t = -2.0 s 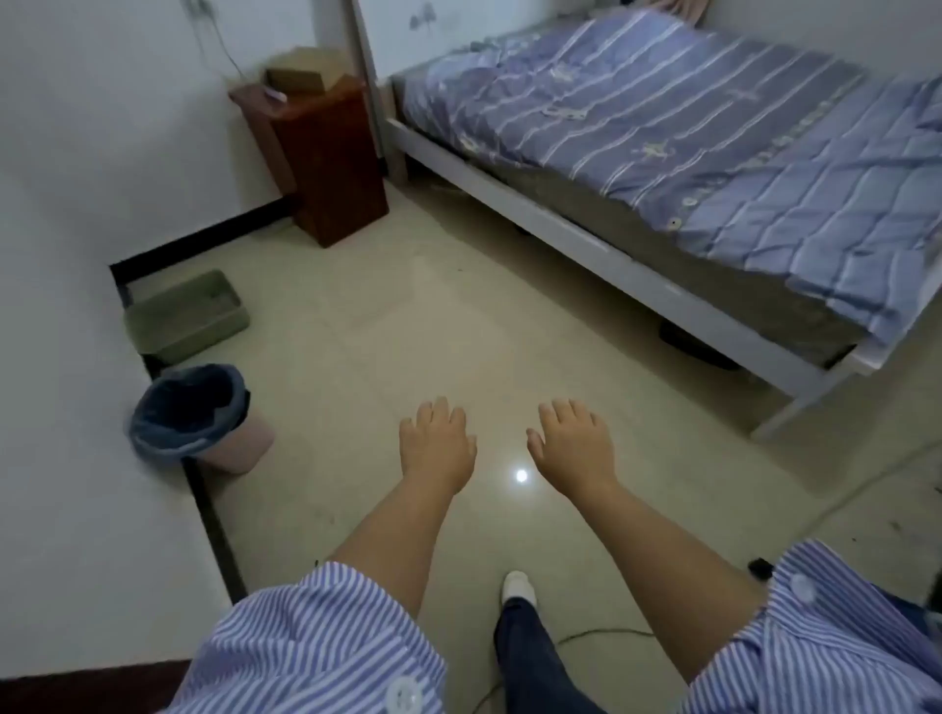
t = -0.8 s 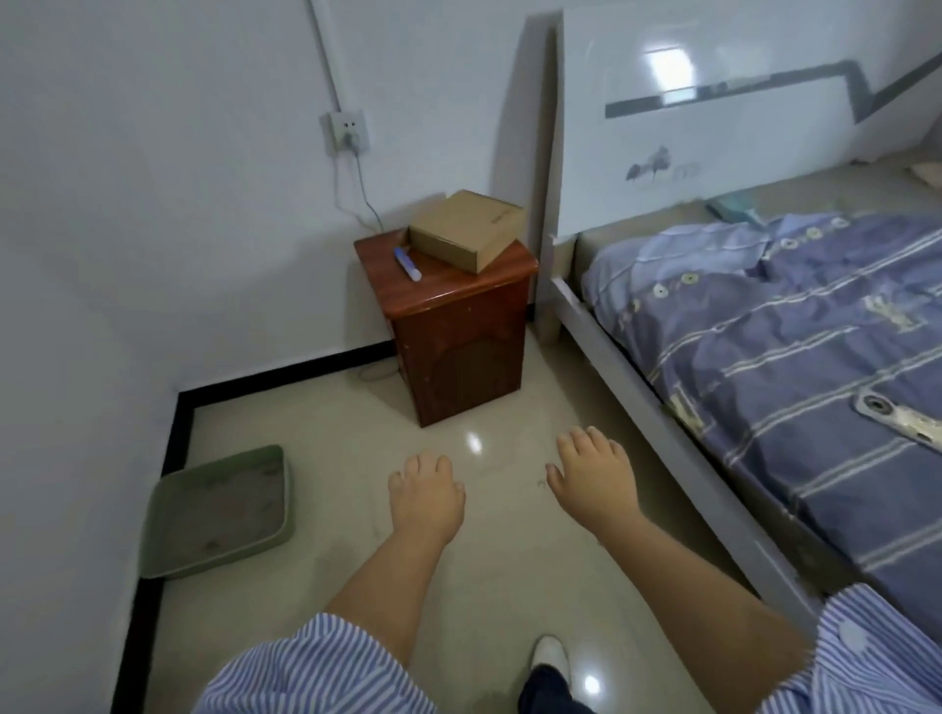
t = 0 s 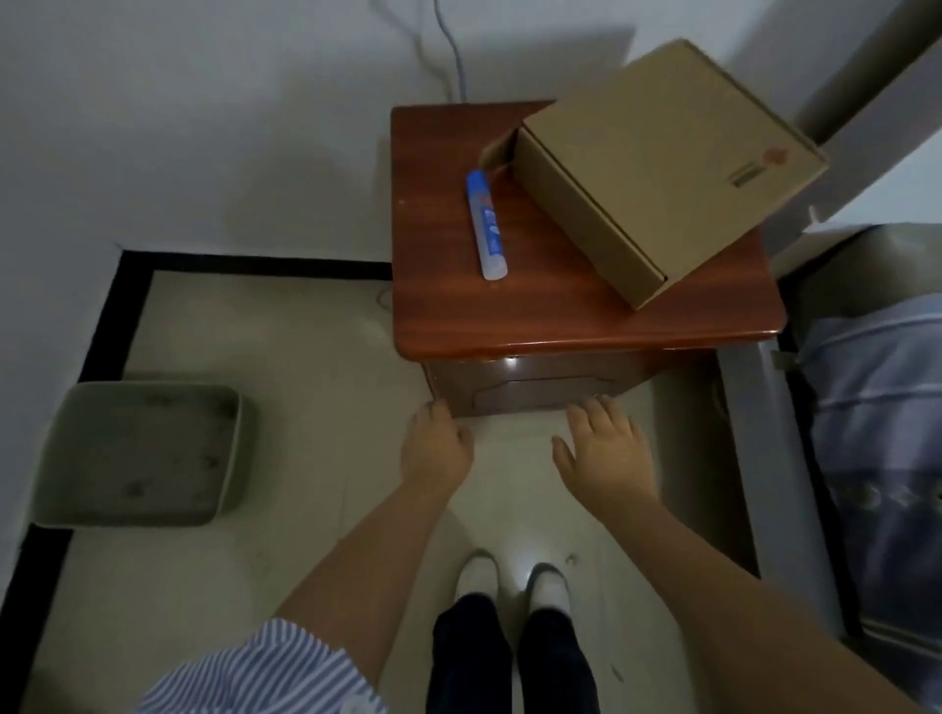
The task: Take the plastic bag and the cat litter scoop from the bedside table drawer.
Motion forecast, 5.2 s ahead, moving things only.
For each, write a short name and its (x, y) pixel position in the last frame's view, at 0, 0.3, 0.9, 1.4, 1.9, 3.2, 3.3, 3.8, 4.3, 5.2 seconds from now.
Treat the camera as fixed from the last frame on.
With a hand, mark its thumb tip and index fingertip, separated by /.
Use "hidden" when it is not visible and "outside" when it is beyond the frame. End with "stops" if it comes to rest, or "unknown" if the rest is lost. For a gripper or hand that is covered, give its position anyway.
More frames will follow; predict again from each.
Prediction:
red-brown wooden cabinet door: (548, 386) (539, 387) (562, 434) (572, 451) (653, 506) (715, 499) stops
clear plastic bag with red print: hidden hidden hidden hidden hidden hidden hidden hidden (507, 364) (508, 333)
left hand: (459, 423)/(438, 400) (462, 401)/(431, 363) (441, 510)/(454, 476) (473, 489)/(485, 454) (649, 445)/(696, 424) (563, 353)/(523, 329) (553, 341)/(513, 316) (530, 323)/(498, 295) (444, 450)/(458, 427) (434, 409)/(441, 388)
right hand: (554, 429)/(570, 403) (529, 430)/(539, 405) (548, 420)/(555, 438) (566, 462)/(578, 468) (673, 546)/(675, 534) (661, 342)/(692, 319) (647, 340)/(681, 316) (632, 329)/(666, 309) (504, 448)/(513, 436) (528, 350)/(528, 347)

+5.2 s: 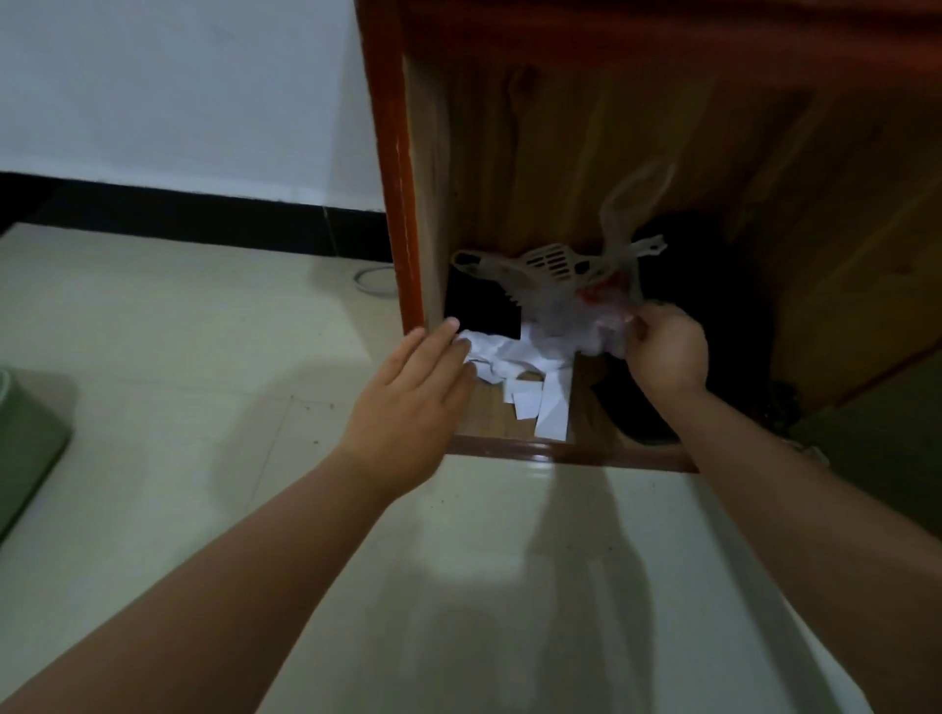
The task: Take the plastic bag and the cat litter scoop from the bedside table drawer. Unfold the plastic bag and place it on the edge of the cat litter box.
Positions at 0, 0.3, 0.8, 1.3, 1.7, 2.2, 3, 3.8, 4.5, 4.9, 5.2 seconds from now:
red-brown wooden cabinet door: (883, 471) (883, 471) (883, 471) (883, 471) (883, 471) (883, 471) hidden hidden outside hidden hidden
clear plastic bag with red print: (586, 306) (560, 471) (515, 413) (509, 418) (515, 430) (209, 646) outside outside stops
white slotted litter scoop: (567, 265) (567, 265) (567, 265) (535, 266) (527, 274) (205, 629) outside outside stops
left hand: (429, 430)/(451, 376) (528, 445)/(548, 427) (477, 376)/(479, 355) (466, 399)/(459, 410) (475, 357)/(485, 343) (199, 546)/(206, 558) outside outside unknown
right hand: (639, 322)/(634, 323) (603, 465)/(583, 458) (562, 327)/(568, 313) (571, 298)/(579, 305) (563, 316)/(559, 289) (324, 563)/(333, 482) outside (38, 712)/(63, 659) unknown

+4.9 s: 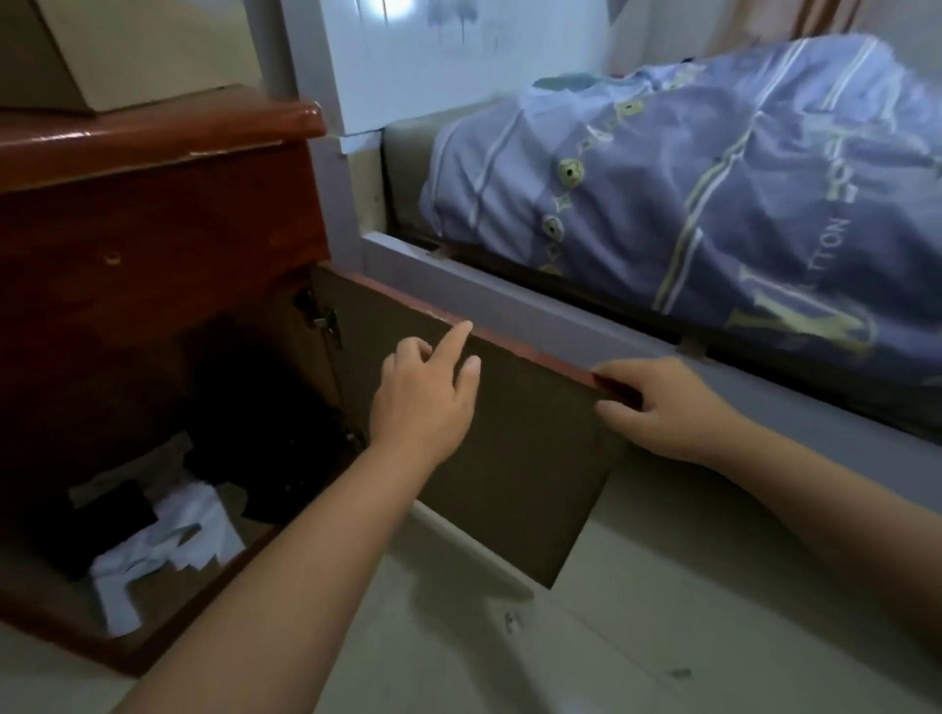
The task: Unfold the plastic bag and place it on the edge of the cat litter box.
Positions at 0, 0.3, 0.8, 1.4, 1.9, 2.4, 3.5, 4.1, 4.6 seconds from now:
red-brown wooden cabinet door: (483, 427) (452, 472) (278, 500) (137, 481) (137, 481) hidden hidden hidden hidden
left hand: (474, 346)/(464, 305) (477, 376)/(449, 381) (168, 485)/(152, 409) outside unknown
right hand: (592, 392)/(582, 389) (577, 497)/(534, 493) (233, 439)/(225, 407) outside unknown

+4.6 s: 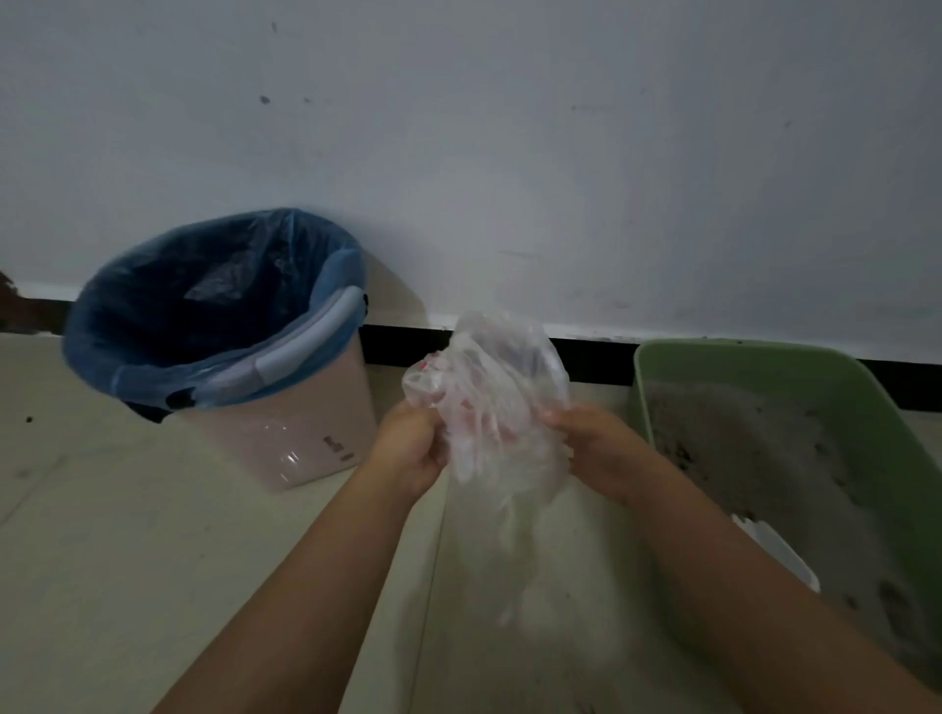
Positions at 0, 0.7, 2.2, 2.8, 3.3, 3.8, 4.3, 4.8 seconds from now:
clear plastic bag with red print: (497, 420) (565, 439) (531, 476) (548, 512) (517, 528) (543, 477) (491, 470) (511, 494)
left hand: (463, 400)/(468, 382) (538, 477)/(506, 407) (424, 457)/(400, 410) (457, 488)/(473, 474) (399, 478)/(425, 445) (417, 482)/(385, 498) (466, 455)/(485, 444) (485, 437)/(483, 462)
right hand: (528, 421)/(517, 411) (597, 390)/(606, 400) (608, 409)/(611, 435) (605, 485)/(606, 451) (615, 440)/(623, 440) (638, 466)/(653, 448) (585, 536)/(568, 536) (557, 428)/(558, 373)

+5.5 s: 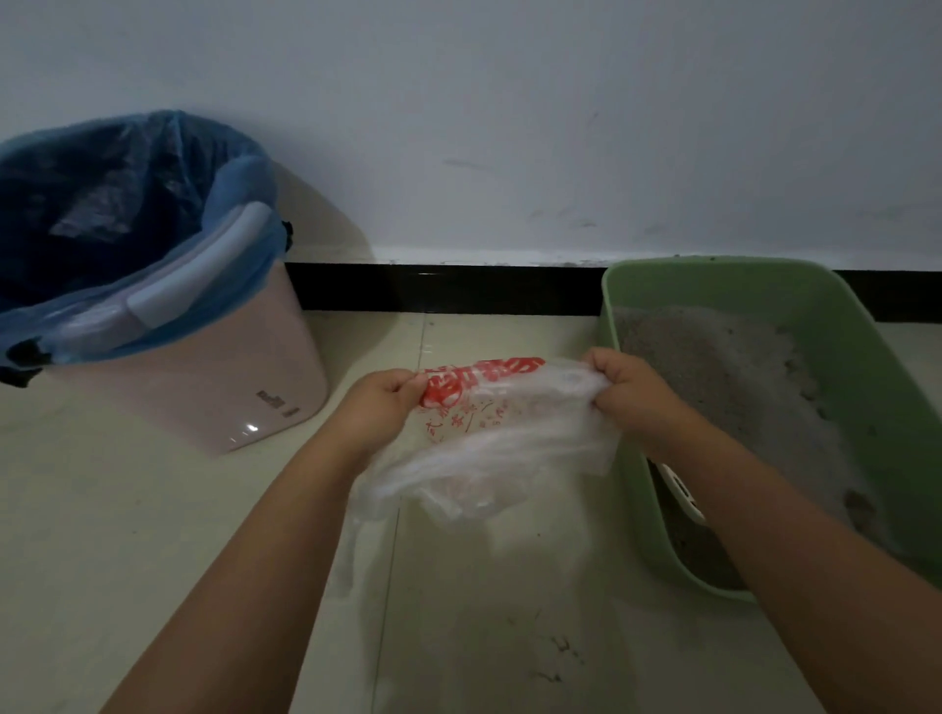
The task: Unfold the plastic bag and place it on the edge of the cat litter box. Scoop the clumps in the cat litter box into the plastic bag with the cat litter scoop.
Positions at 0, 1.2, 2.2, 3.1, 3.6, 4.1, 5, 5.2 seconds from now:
clear plastic bag with red print: (486, 434) (482, 450) (490, 483) (483, 446) stops
white slotted litter scoop: (681, 495) (681, 495) (681, 495) (681, 495) (763, 498) (902, 512) (761, 495) (769, 490)
left hand: (423, 368)/(438, 401) (394, 431)/(401, 449) (444, 504)/(449, 470) (613, 401)/(597, 377) (663, 471)/(644, 482) (692, 507)/(658, 492) (694, 504)/(665, 502) (694, 506)/(663, 500)
right hand: (582, 403)/(576, 394) (559, 452)/(543, 410) (518, 453)/(485, 424) (713, 452)/(771, 460) (794, 554)/(863, 585) (916, 517)/outside (747, 512)/(784, 531) (754, 508)/(806, 538)

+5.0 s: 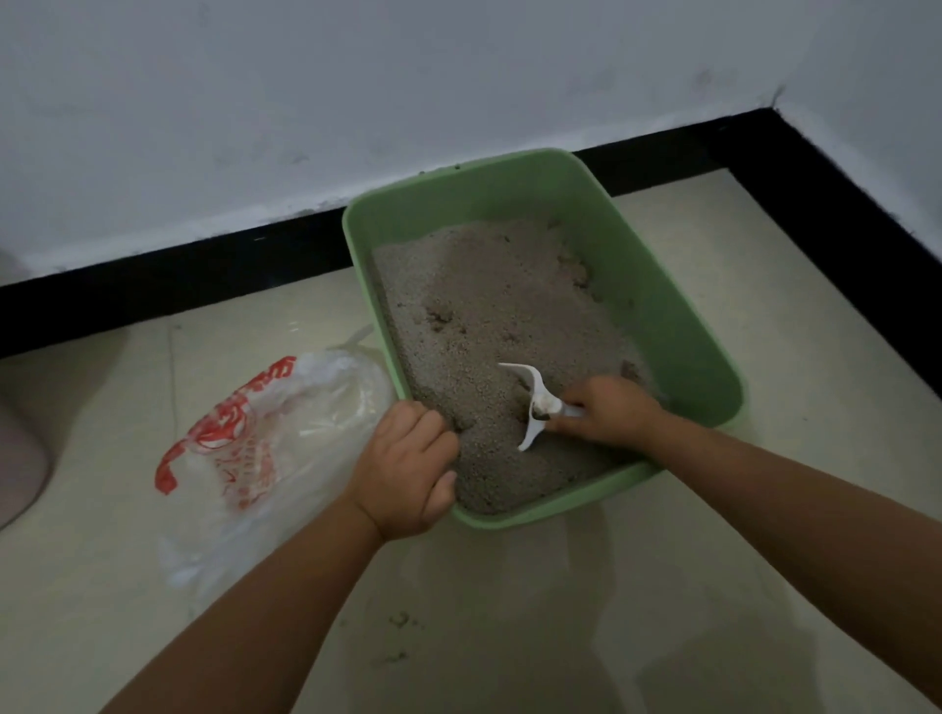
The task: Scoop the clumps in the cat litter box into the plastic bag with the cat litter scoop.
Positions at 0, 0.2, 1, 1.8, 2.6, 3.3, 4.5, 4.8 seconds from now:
white slotted litter scoop: (537, 403) (536, 400) (520, 351) (531, 331) (308, 420) (526, 332) (473, 337) (502, 307)
round gray-brown litter clump: hidden hidden (531, 337) (543, 318) (295, 399) (241, 480) stops
left hand: (459, 448)/(445, 451) (461, 449)/(444, 448) (452, 456)/(439, 449) (453, 453)/(435, 449) (191, 455)/(206, 475) (389, 443)/(387, 442) (462, 449)/(444, 459) (452, 458)/(439, 463)
right hand: (539, 419)/(577, 421) (542, 414)/(585, 426) (559, 377)/(589, 397) (564, 364)/(581, 384) (372, 415)/(366, 421) (570, 331)/(608, 346) (486, 363)/(499, 383) (532, 342)/(547, 359)

